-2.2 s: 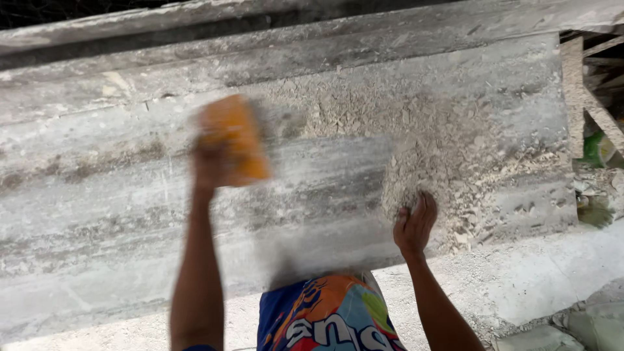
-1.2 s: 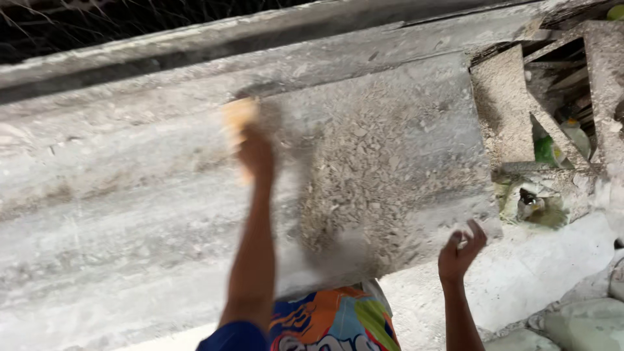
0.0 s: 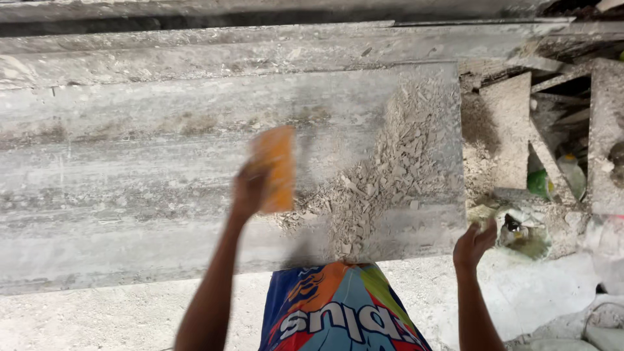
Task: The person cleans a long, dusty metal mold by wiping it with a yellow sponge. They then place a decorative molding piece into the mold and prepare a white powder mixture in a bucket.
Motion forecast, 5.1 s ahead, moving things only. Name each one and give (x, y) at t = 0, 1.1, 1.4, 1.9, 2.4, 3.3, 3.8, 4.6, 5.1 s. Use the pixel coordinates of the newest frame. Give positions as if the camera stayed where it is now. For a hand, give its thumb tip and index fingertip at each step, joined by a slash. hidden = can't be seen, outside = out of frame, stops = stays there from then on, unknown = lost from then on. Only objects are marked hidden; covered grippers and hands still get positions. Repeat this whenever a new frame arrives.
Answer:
orange plastic scraper: (274, 169) (235, 141) (398, 170) (256, 240) (443, 196) (391, 198) (444, 180) (426, 124) (453, 90)
left hand: (270, 170)/(275, 160) (248, 137)/(244, 130) (398, 156)/(395, 134) (263, 231)/(260, 224) (425, 207)/(428, 199) (384, 196)/(380, 183) (437, 163)/(431, 141) (414, 115)/(409, 108) (441, 109)/(433, 100)
right hand: (476, 216)/(494, 210) (459, 323)/(477, 320) (463, 248)/(477, 237) (458, 267)/(457, 258) (487, 259)/(474, 250) (467, 234)/(464, 223) (464, 198)/(474, 191) (450, 209)/(461, 204) (450, 209)/(458, 205)

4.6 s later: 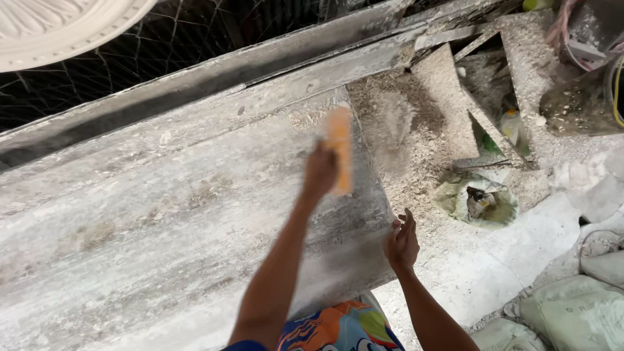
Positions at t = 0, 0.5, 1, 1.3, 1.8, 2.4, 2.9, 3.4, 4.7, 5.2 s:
orange plastic scraper: (339, 150) (358, 104) (375, 125) (342, 201) (393, 243) (282, 334) outside outside outside outside
left hand: (324, 145)/(319, 138) (352, 127)/(343, 119) (363, 154)/(358, 143) (332, 193)/(330, 198) (379, 211)/(374, 199) (263, 300)/(262, 298) outside outside outside outside
right hand: (396, 219)/(408, 208) (395, 220)/(405, 210) (392, 223)/(403, 212) (394, 224)/(404, 211) (427, 218)/(430, 199) (402, 269)/(396, 276) (286, 319)/(285, 307) outside outside outside

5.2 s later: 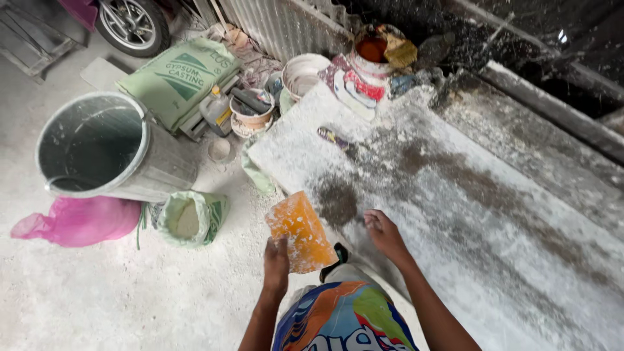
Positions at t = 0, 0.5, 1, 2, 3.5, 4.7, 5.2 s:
orange plastic scraper: (300, 232) (298, 111) (325, 84) (328, 83) (328, 83) hidden hidden
putty knife with purple handle: (336, 140) (336, 140) (336, 140) (355, 139) (427, 81) (364, 96) (364, 96)
long plain brown cornice mold: (541, 141) (541, 141) (541, 141) (541, 141) (541, 141) (602, 196) (575, 331)
left hand: (283, 236)/(286, 230) (283, 123)/(286, 127) (326, 89)/(326, 91) (342, 167)/(352, 160) (416, 103)/(415, 102) (454, 135)/(463, 129) (369, 234)/(371, 236)
right hand: (370, 225)/(366, 213) (370, 201)/(367, 193) (386, 229)/(389, 224) (368, 227)/(372, 222) (378, 225)/(412, 234) (377, 212)/(408, 222) (480, 322)/(492, 326)

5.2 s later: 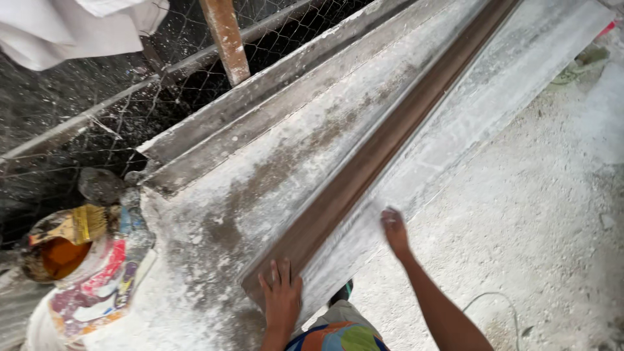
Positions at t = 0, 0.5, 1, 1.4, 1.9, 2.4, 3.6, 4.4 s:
long plain brown cornice mold: (385, 146) (390, 155) (378, 197) (369, 209) (380, 203) (374, 210) (399, 212) (399, 212)
long patterned brown cornice mold: (293, 100) (293, 100) (293, 100) (293, 100) (293, 100) (293, 100) (293, 100) (328, 59)
left hand: (293, 285)/(294, 282) (304, 309)/(301, 310) (262, 339)/(256, 341) outside (293, 330)/(281, 332) (251, 326)/(236, 328) (218, 273)/(220, 282) (204, 155)/(190, 148)
right hand: (377, 210)/(380, 200) (399, 164)/(395, 170) (380, 217)/(380, 215) (373, 227)/(372, 228) (389, 219)/(411, 214) (379, 224)/(405, 213) (413, 220)/(417, 216) (384, 134)/(378, 132)

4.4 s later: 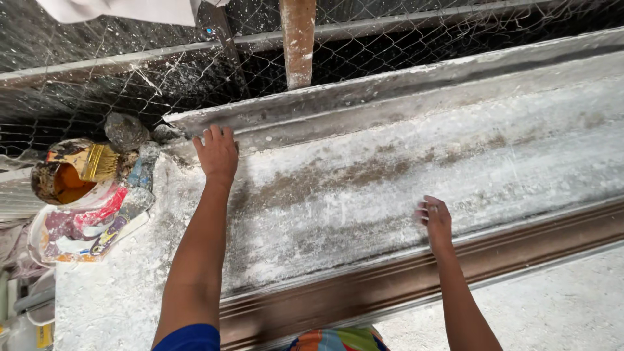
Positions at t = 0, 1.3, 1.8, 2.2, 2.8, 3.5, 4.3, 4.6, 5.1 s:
long patterned brown cornice mold: (400, 109) (424, 195) (415, 194) (409, 197) (392, 199) (358, 210) (325, 218) stops
left hand: (235, 139)/(225, 126) (240, 249)/(236, 243) (240, 246)/(234, 233) (232, 267)/(234, 245) (194, 242)/(179, 238) (191, 238)/(180, 245) (137, 221)/(130, 215) (138, 215)/(127, 206) (114, 237)/(106, 241)
right hand: (430, 200)/(425, 194) (410, 212)/(406, 219) (410, 209)/(407, 208) (420, 209)/(412, 209) (429, 215)/(436, 219) (415, 208)/(442, 197) (272, 283)/(275, 268) (257, 291)/(259, 278) (217, 300)/(218, 287)

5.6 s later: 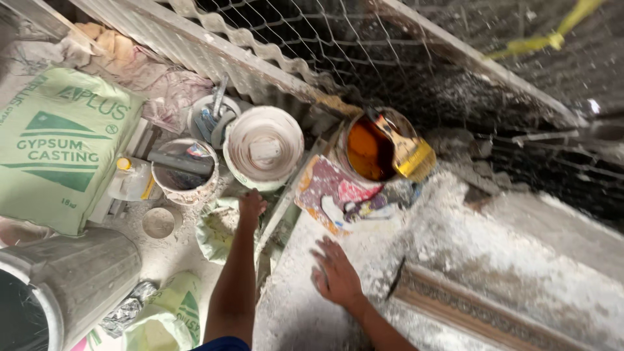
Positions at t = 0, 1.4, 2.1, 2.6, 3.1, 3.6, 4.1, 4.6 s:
white plaster mixing bucket: (263, 147) (281, 254) (320, 275) (328, 279) (325, 291) stops
small white rectangular plastic container: (264, 150) (279, 237) (317, 262) (310, 253) (328, 280) (320, 275) (328, 262) (326, 277)
left hand: (257, 178)/(257, 181) (229, 308)/(228, 309) (271, 262)/(256, 238) (273, 274)/(262, 252) (328, 300)/(306, 249) (310, 267)/(316, 258) (309, 266)/(316, 259) (330, 299)/(316, 258)
right hand: (318, 267)/(315, 250) (370, 269)/(381, 238) (373, 247)/(375, 232) (317, 282)/(322, 238) (340, 296)/(339, 259) (355, 252)/(332, 258) (357, 250)/(340, 243) (327, 299)/(334, 262)

